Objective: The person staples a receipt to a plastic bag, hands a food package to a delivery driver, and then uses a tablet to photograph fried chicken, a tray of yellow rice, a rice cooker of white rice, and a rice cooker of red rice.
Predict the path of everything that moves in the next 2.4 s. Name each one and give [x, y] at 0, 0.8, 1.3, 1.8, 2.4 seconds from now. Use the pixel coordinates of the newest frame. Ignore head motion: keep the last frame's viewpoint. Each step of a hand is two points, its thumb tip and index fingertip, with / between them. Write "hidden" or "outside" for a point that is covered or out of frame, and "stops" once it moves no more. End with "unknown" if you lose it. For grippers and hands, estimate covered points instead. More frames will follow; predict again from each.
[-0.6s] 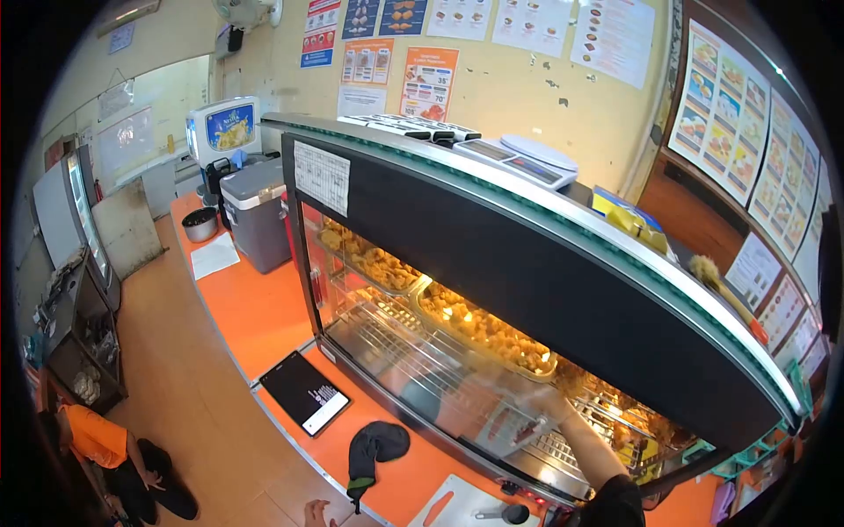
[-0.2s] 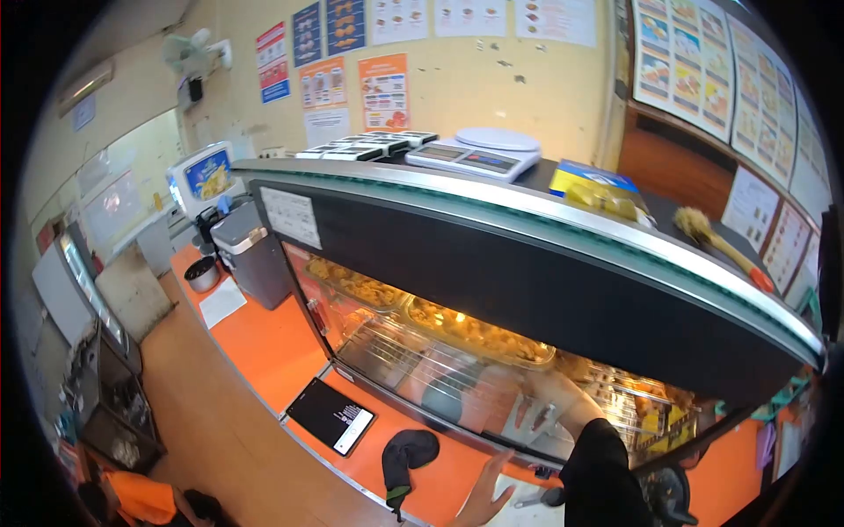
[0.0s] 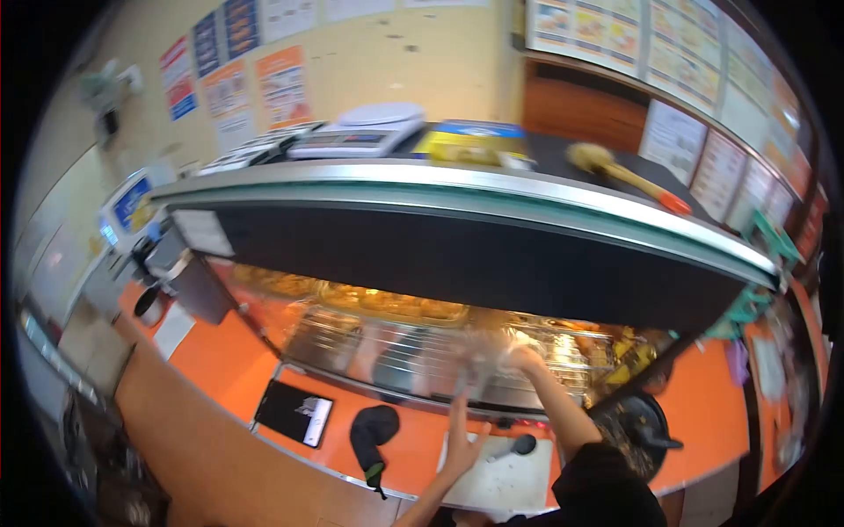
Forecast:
left hand: [489, 425]/[465, 393] [615, 514]/[611, 489] [590, 448]/[592, 450] [574, 418]/[544, 389] [626, 412]/[605, 384]
right hand: [472, 345]/[464, 325] [631, 443]/[616, 438] [593, 465]/[584, 449] [610, 435]/[591, 418] [633, 424]/[610, 408]

